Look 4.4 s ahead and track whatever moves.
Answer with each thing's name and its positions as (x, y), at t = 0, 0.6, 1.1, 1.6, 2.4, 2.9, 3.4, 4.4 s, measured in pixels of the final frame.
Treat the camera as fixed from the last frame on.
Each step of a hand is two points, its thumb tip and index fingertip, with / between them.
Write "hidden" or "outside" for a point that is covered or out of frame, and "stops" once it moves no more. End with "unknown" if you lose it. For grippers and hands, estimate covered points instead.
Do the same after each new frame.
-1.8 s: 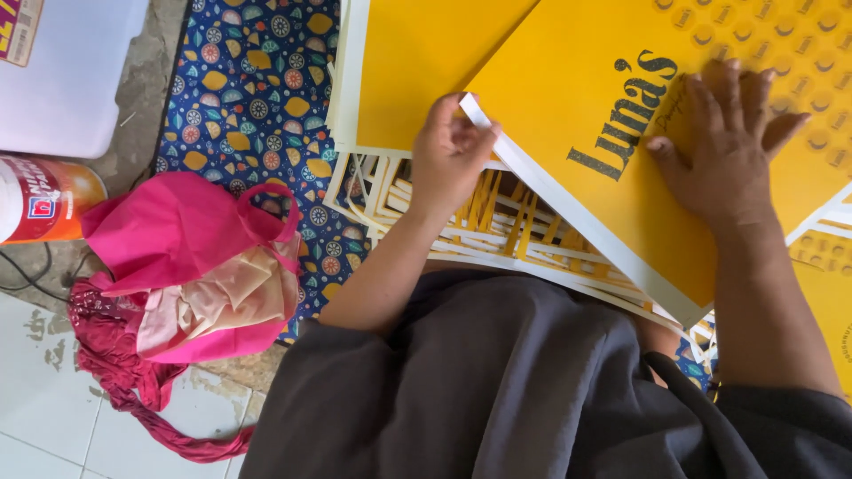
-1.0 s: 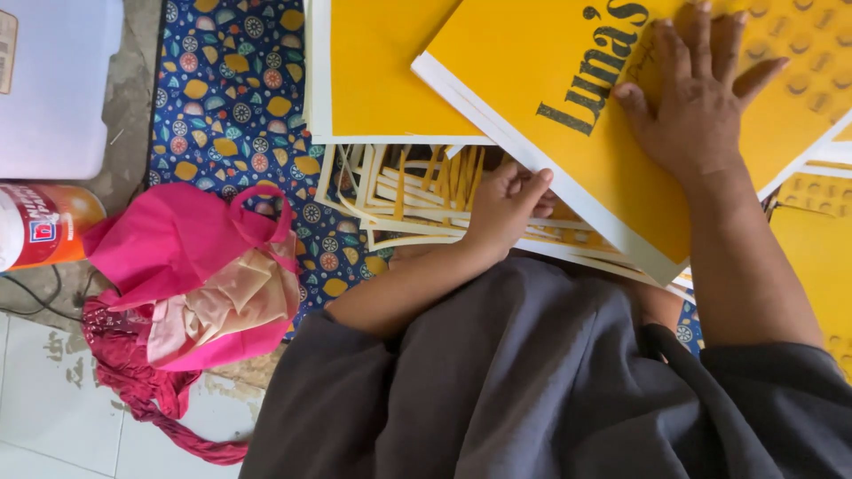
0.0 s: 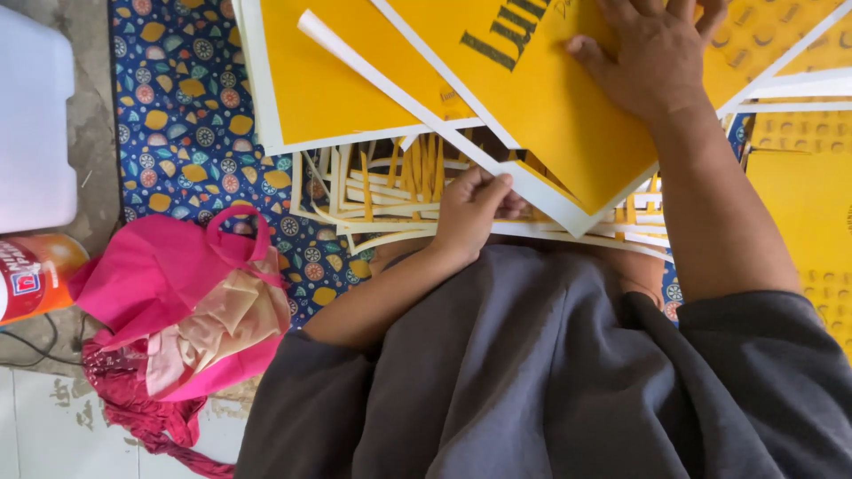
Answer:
yellow Luna's doughnut box sheet: (599, 73) (619, 68) (643, 68) (654, 66) (661, 83) (666, 89) (680, 91) (701, 98)
long white paper trim strip: (513, 180) (515, 204) (572, 188) (575, 182) (575, 187) (594, 199) (589, 214) (630, 240)
left hand: (508, 181)/(507, 189) (510, 189)/(504, 187) (615, 110)/(608, 36) (611, 104)/(610, 22) (555, 136)/(566, 58) (584, 88)/(599, 17) unknown
right hand: (575, 40)/outside (636, 167)/(638, 187) (590, 176)/(582, 190) (591, 192)/(576, 201) (571, 221)/(547, 213) (610, 199)/(595, 206) (606, 214)/(596, 224) (639, 234)/(616, 253)

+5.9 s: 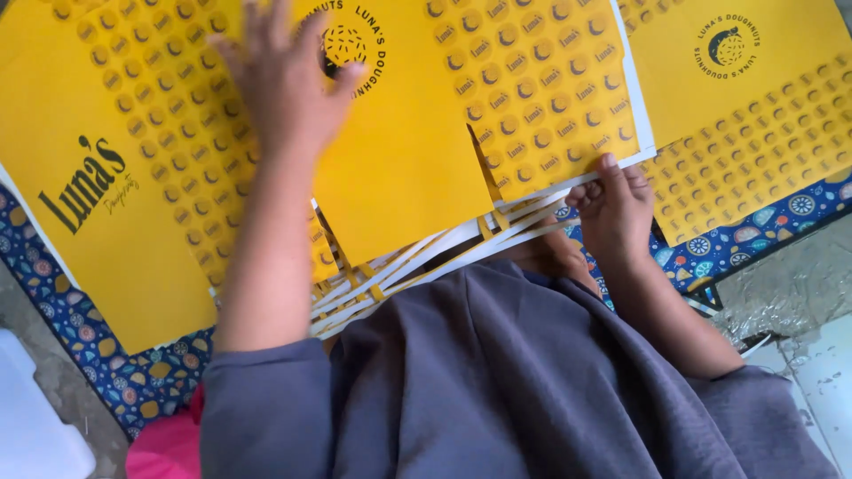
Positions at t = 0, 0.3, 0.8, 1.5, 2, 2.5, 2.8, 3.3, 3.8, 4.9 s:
yellow Luna's doughnut box sheet: (346, 113) (334, 96) (335, 75) (333, 79) (334, 77) (337, 72) (337, 75) stops
thin white paper trim strip: hidden hidden (611, 64) (601, 7) outside outside outside outside outside outside
left hand: (355, 66)/(324, 25) (446, 66)/outside (447, 76)/outside (444, 91)/(407, 14) (445, 105)/(411, 17) (448, 110)/(419, 21) (447, 108)/(417, 20) (447, 107)/(416, 20) (448, 106)/(417, 19) (445, 113)/(416, 26)
right hand: (613, 161)/(599, 166) (622, 161)/(604, 165) (641, 161)/(623, 165) (625, 76)/(614, 82) (617, 83)/(608, 90) (625, 94)/(610, 94) (613, 118)/(601, 117) (621, 122)/(618, 107) (605, 123)/(597, 115) (621, 51)/(610, 48)

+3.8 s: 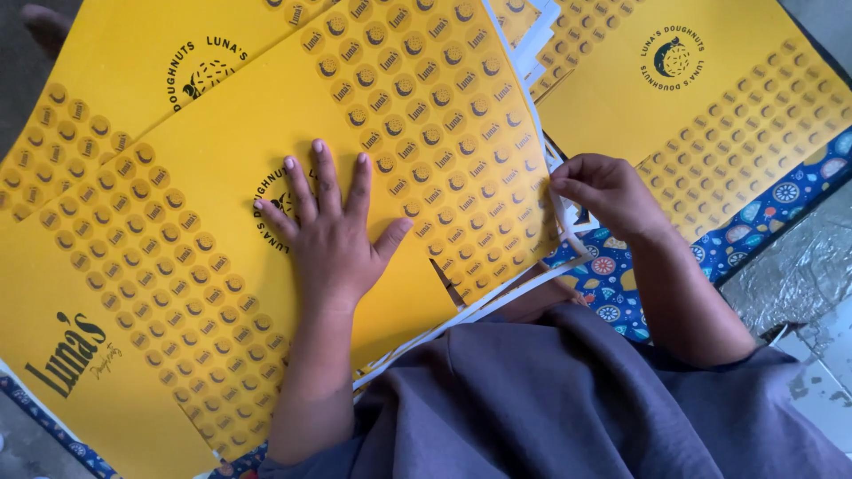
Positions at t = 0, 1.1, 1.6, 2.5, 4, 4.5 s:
yellow Luna's doughnut box sheet: (300, 224) (298, 224) (297, 229) (294, 234) (280, 214) (291, 159)
thin white paper trim strip: (519, 80) (517, 73) (513, 49) (538, 54) hidden hidden
left hand: (410, 218)/(363, 153) (409, 225)/(363, 159) (415, 238)/(373, 173) (413, 239)/(369, 174) (379, 205)/(337, 144) (373, 118)/(328, 73)
right hand: (561, 187)/(552, 180) (555, 129)/(546, 124) (543, 123)/(538, 126) (570, 115)/(567, 119) (516, 180)/(513, 157) (586, 92)/(543, 108)

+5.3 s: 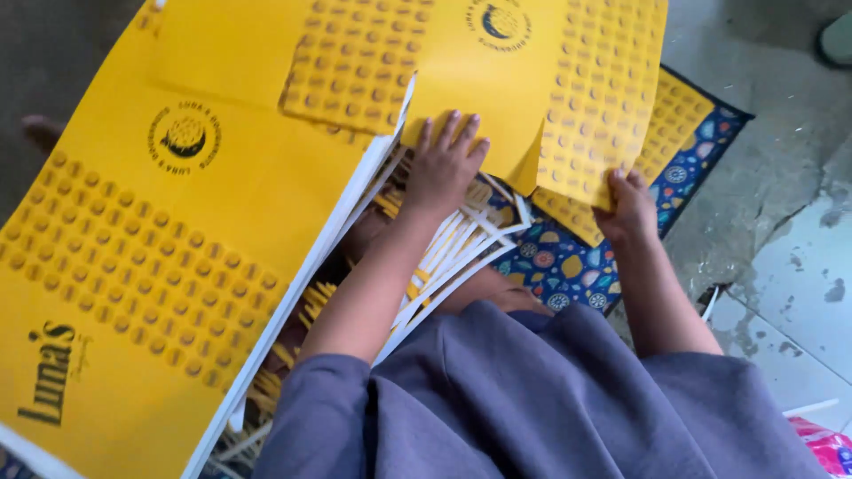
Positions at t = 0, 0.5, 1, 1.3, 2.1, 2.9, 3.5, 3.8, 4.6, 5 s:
yellow Luna's doughnut box sheet: (479, 60) (562, 82) (589, 61) (575, 62) outside stops
yellow Luna's doughnut box sheet: (173, 186) (173, 186) (173, 186) (173, 186) (173, 186) (300, 232) (302, 235) (299, 238) (295, 233) (290, 225)
left hand: (469, 162)/(485, 141) (516, 207)/(525, 185) (535, 194)/(523, 176) (544, 192)/(534, 172) (415, 247)/(389, 205) (241, 399)/(196, 376) (214, 426)/(203, 414) (183, 434)/(177, 435) (208, 431)/(217, 429) (155, 403)/(147, 414)
right hand: (618, 166)/(619, 162) (634, 216)/(636, 215) (631, 205)/(638, 206) (627, 204)/(640, 208) (506, 171)/(535, 134) (292, 343)/(265, 292) (294, 335)/(275, 329) (281, 334)/(276, 335) (284, 359)/(264, 332) (258, 328)/(248, 321)

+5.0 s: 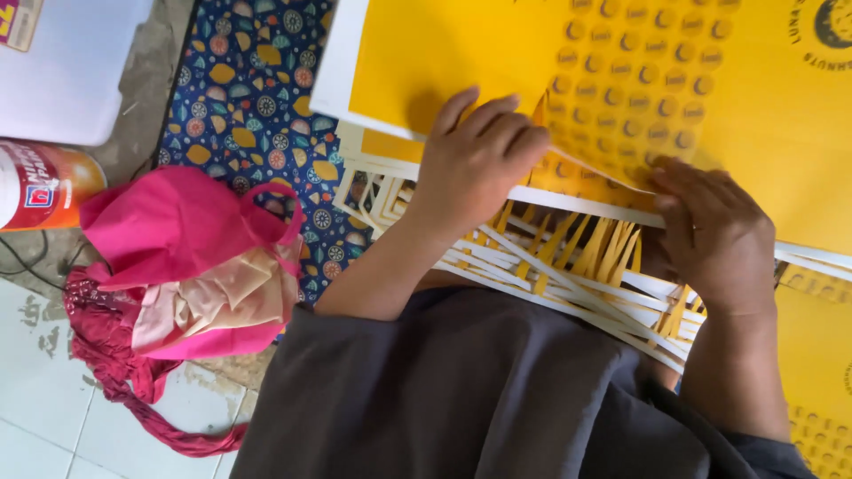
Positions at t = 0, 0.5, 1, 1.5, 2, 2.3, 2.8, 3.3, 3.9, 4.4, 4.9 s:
yellow Luna's doughnut box sheet: (632, 93) (622, 92) (656, 99) (688, 118) (666, 119) (648, 129) (659, 134) (660, 141) (647, 147) (626, 146) (624, 140)
long white paper trim strip: hidden hidden hidden (502, 180) (515, 192) (526, 215) (559, 235) (550, 231) (554, 237) (521, 224) (521, 215)
left hand: (533, 133)/(531, 138) (498, 215)/(498, 207) (454, 211)/(461, 186) (557, 294)/(574, 239) (452, 81)/(434, 56) (444, 117)/(433, 83) (472, 186)/(465, 136) (507, 213)/(450, 147) (506, 223)/(434, 168) (515, 224)/(468, 170) (526, 237)/(479, 177)
right hand: (661, 194)/(660, 174) (756, 184)/(734, 177) (745, 194)/(724, 172) (613, 210)/(633, 149) (629, 211)/(633, 163) (648, 214)/(649, 163) (563, 174)/(561, 118) (550, 150)/(546, 102) (591, 139)/(609, 84) (585, 145)/(592, 97) (601, 124)/(609, 81)

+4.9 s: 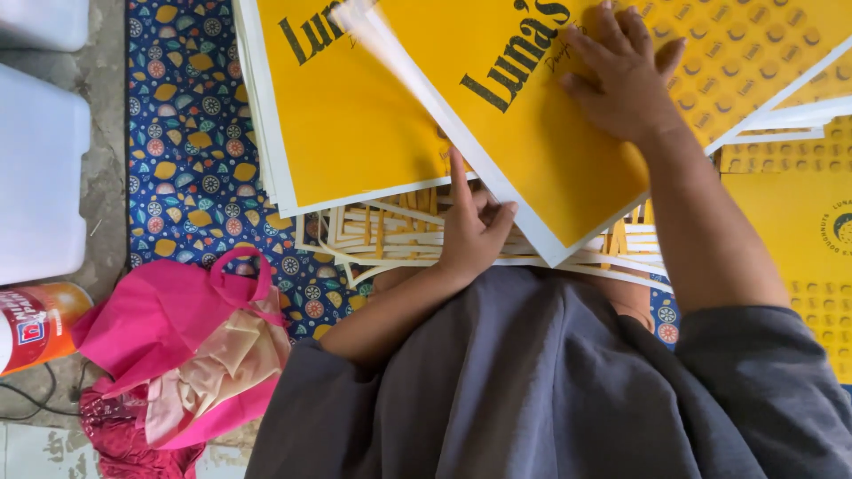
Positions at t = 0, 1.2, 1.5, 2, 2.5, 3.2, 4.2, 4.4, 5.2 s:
yellow Luna's doughnut box sheet: (599, 93) (645, 81) (655, 84) (685, 84) (695, 83) (691, 92) (699, 84) (708, 78) (651, 104)
long white paper trim strip: (499, 186) (480, 189) (473, 187) (546, 178) (550, 188) (591, 197) (663, 219) (646, 204) (526, 234)
left hand: (509, 208)/(450, 155) (491, 197)/(444, 142) (484, 193)/(443, 152) (588, 120)/(604, 78) (585, 124)/(598, 75) (520, 200)/(535, 121) (561, 174)/(599, 147) (570, 177)/(625, 159) (452, 208)/(473, 192)
right hand: (571, 80)/(573, 35) (595, 39)/(618, 0) (629, 74)/(627, 64) (555, 184)/(544, 198) (554, 191)/(545, 202) (624, 195)/(612, 200) (712, 208)/(698, 209) (696, 198)/(682, 197) (556, 227)/(545, 246)

